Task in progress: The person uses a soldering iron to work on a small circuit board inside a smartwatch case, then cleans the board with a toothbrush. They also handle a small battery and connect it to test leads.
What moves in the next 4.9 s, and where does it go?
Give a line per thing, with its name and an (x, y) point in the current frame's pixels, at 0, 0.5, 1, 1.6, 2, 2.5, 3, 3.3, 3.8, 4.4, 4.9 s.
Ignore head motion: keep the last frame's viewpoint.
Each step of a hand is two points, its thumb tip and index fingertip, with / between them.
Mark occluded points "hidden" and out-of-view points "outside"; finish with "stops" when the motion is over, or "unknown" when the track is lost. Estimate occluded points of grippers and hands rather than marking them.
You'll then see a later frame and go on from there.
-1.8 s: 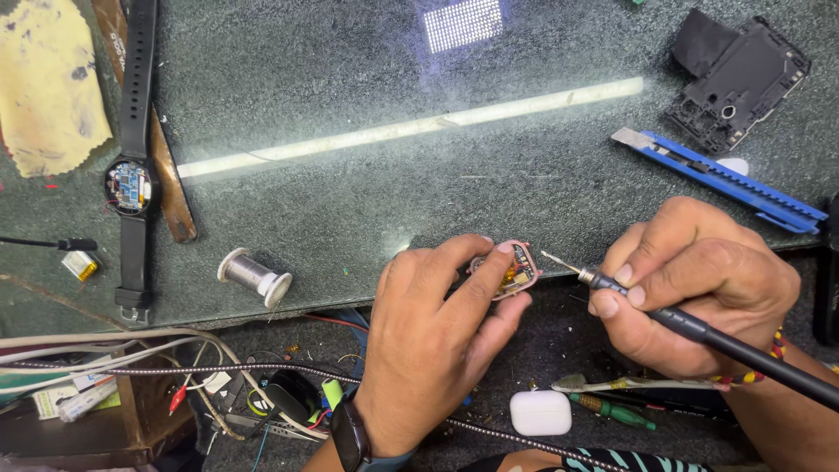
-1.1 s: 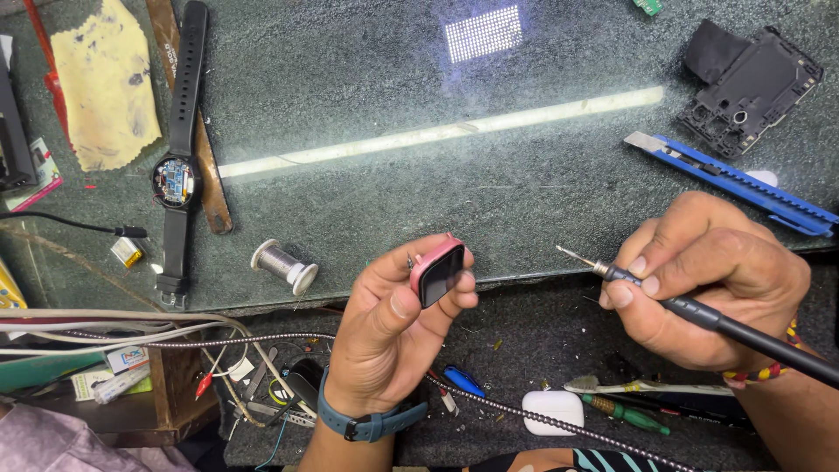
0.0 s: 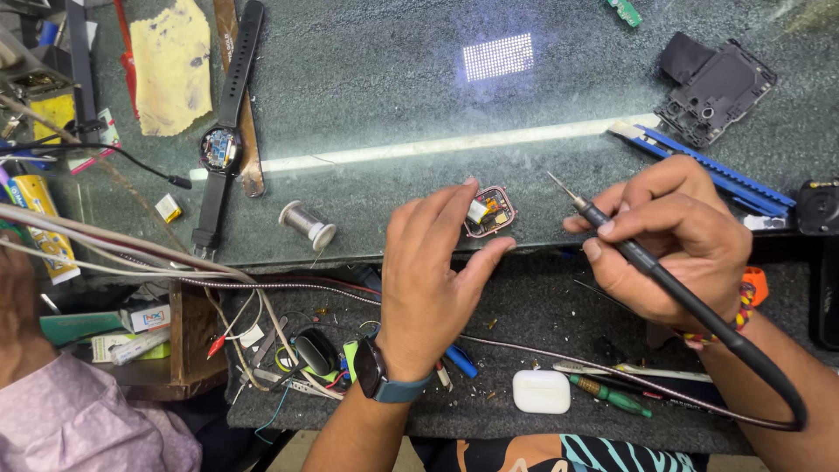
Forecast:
black soldering iron: (642, 260) (631, 274) (623, 265) stops
small silver and yellow battery: (480, 210) (482, 219) (482, 212) (481, 209) (479, 207) hidden hidden hidden hidden hidden (175, 286)
left hand: (506, 245)/(473, 182) (494, 246)/(476, 198) (490, 240)/(472, 202) (488, 235)/(476, 201) (490, 235)/(478, 205) (490, 235)/(481, 206) (489, 235)/(481, 207) (489, 235)/(481, 207) (490, 234)/(481, 205) (478, 233)/(470, 212) (179, 300)/(135, 315)
right hand: (591, 239)/(611, 232) (566, 261)/(590, 255) (559, 249)/(581, 243) (554, 247)/(578, 242) (554, 249)/(577, 245) (559, 247)/(581, 241) (554, 249)/(577, 241) (556, 252)/(578, 245) (555, 251)/(578, 243) (563, 242)/(587, 237) (565, 240)/(585, 238)

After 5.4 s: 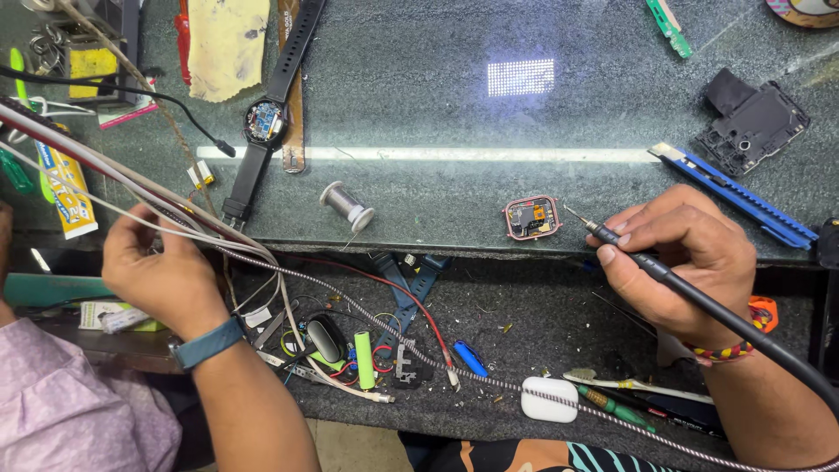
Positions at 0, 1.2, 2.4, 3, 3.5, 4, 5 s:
pink smartwatch case with circuit board: (532, 218) (532, 218) (532, 218) (532, 218) (532, 218) (545, 203) (549, 204)
black soldering iron: (662, 274) outside hidden hidden hidden hidden hidden
left hand: (169, 213)/(153, 207) outside outside unknown
right hand: (607, 248)/(626, 246) (654, 377)/(684, 369) (671, 388)/(681, 374) stops

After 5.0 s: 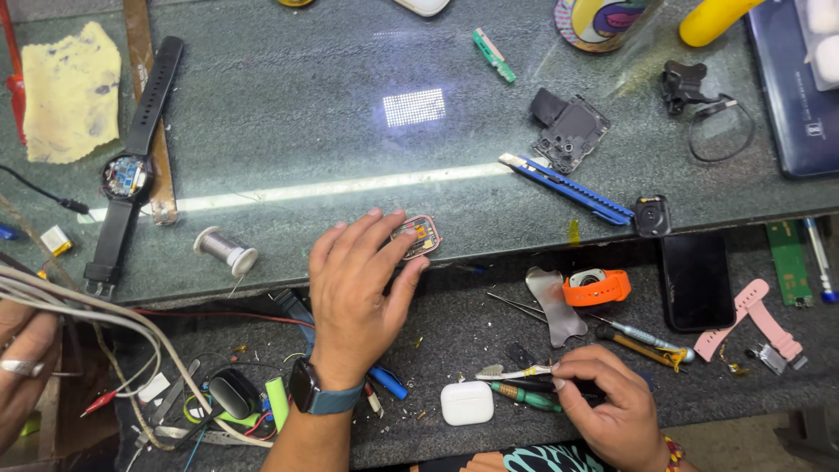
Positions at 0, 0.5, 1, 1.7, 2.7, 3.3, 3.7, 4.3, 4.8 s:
pink smartwatch case with circuit board: (414, 239) (413, 236) (411, 236) (419, 239) (425, 241) stops
white toothbrush: (537, 371) (537, 371) (537, 371) (537, 371) (535, 362) (550, 326) (501, 287) (468, 261) (517, 305)
left hand: (421, 262)/(408, 231) (421, 261)/(418, 237) (425, 262)/(414, 233) (423, 265)/(416, 241) (420, 263)/(408, 231) (417, 266)/(416, 248) (424, 266)/(413, 243) (420, 261)/(402, 235) (427, 261)/(406, 228)
right hand: (558, 381)/(557, 371) (567, 376)/(567, 369) (565, 375)/(566, 367) (557, 372)/(557, 363) (515, 373)/(511, 349) (543, 338)/(537, 308) (488, 297)/(487, 261) (462, 286)/(454, 250) (522, 333)/(512, 303)

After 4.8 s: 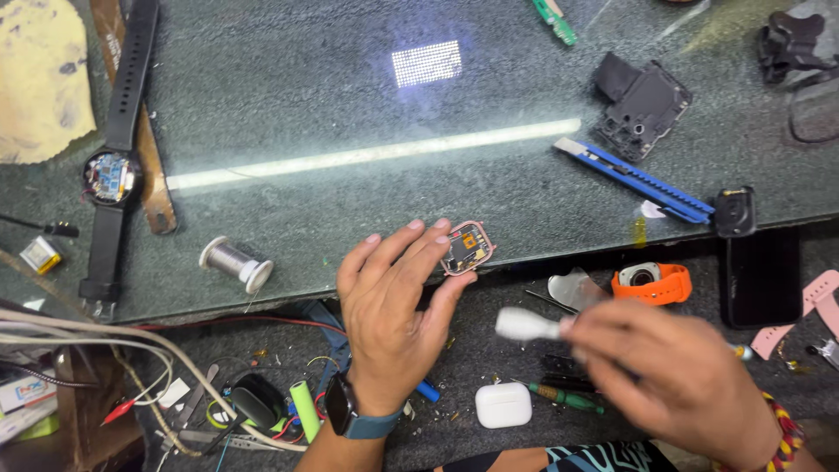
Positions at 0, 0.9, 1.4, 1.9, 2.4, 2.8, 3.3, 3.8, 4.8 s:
white toothbrush: (577, 330) (471, 374) stops
black smartwatch back cover: (734, 212) (739, 206) (578, 338) (552, 371) (547, 367) (549, 377) (551, 396) (552, 400) (556, 393)
left hand: (468, 276)/(443, 242) (464, 277)/(450, 246) (531, 370)/(514, 340) (523, 387)/(531, 351) (520, 382)/(531, 354) (520, 393)/(526, 372) (524, 407)/(527, 378) stops
right hand: (580, 359)/(570, 326) (721, 222)/(773, 199) (601, 377)/(620, 324) (588, 378)/(567, 374) (580, 368)/(561, 372) (577, 383)/(561, 374) (562, 409)/(563, 389) (568, 421)/(551, 392) (561, 404)/(563, 385)

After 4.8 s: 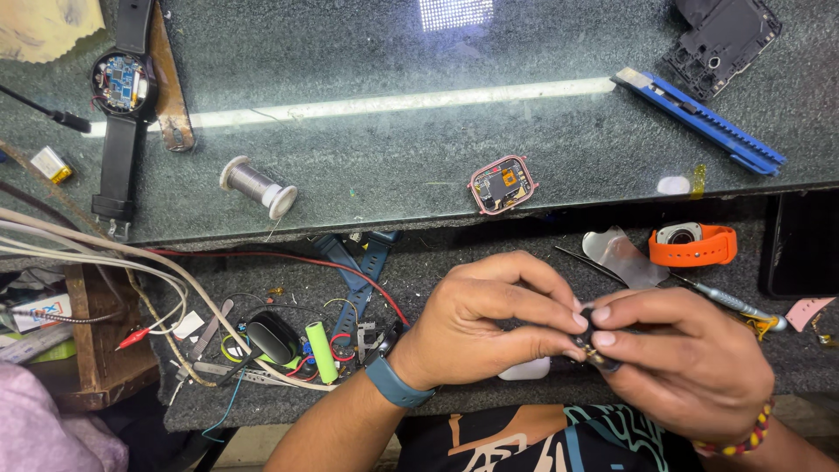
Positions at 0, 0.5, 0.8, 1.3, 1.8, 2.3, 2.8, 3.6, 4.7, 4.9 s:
black smartwatch back cover: (595, 341) (594, 334) (590, 333) (588, 332) (592, 330) (599, 310) (599, 304) (636, 175) stops
blue utility knife: (700, 121) (700, 121) (700, 121) (700, 121) (700, 121) (700, 121) (700, 121) (700, 121) (773, 245) (758, 313)
left hand: (567, 345)/(573, 326) (562, 342)/(572, 326) (559, 333)/(562, 321) (563, 334)/(570, 318) (570, 330)/(573, 306) (559, 315)/(580, 283) (557, 302)/(578, 268) (507, 236)/(476, 178) (497, 224)/(483, 160) (495, 222)/(485, 164)
right hand: (600, 353)/(608, 332) (598, 348)/(595, 327) (586, 343)/(591, 320) (589, 345)/(596, 319) (588, 341)/(601, 324) (588, 321)/(598, 315) (589, 327)/(608, 292) (681, 198)/(712, 172) (824, 262)/outside (798, 296)/(783, 285)

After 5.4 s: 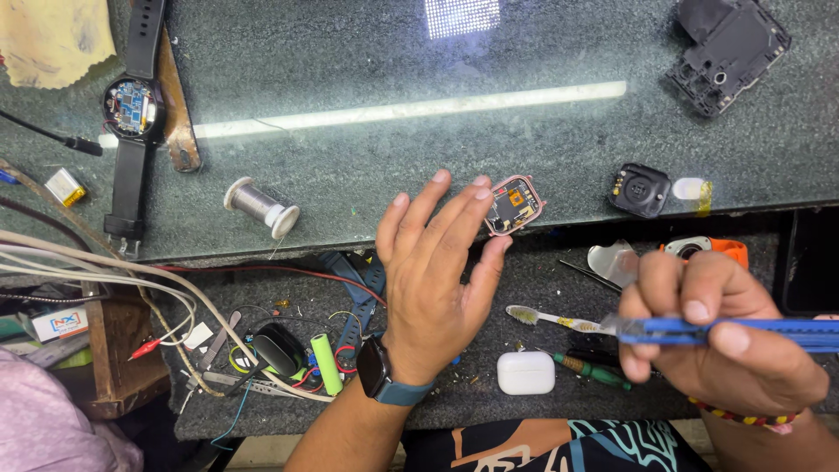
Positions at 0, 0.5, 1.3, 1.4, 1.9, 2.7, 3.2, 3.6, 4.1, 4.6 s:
blue utility knife: (728, 333) (613, 343) (612, 343) (623, 341) (602, 327) (675, 283) (641, 258) (629, 261) (626, 259) (641, 348)
left hand: (501, 240)/(486, 193) (510, 242)/(483, 197) (506, 245)/(485, 192) (509, 247)/(487, 194) (506, 241)/(481, 191) (506, 243)/(502, 207) unknown
right hand: (716, 337)/(702, 318) (558, 328)/(571, 318) (556, 318)/(570, 308) (564, 317)/(582, 307) (544, 322)/(555, 312) (603, 256)/(641, 245) (567, 217)/(599, 216) (561, 221)/(588, 219) (556, 216)/(584, 213) (598, 328)/(589, 306)

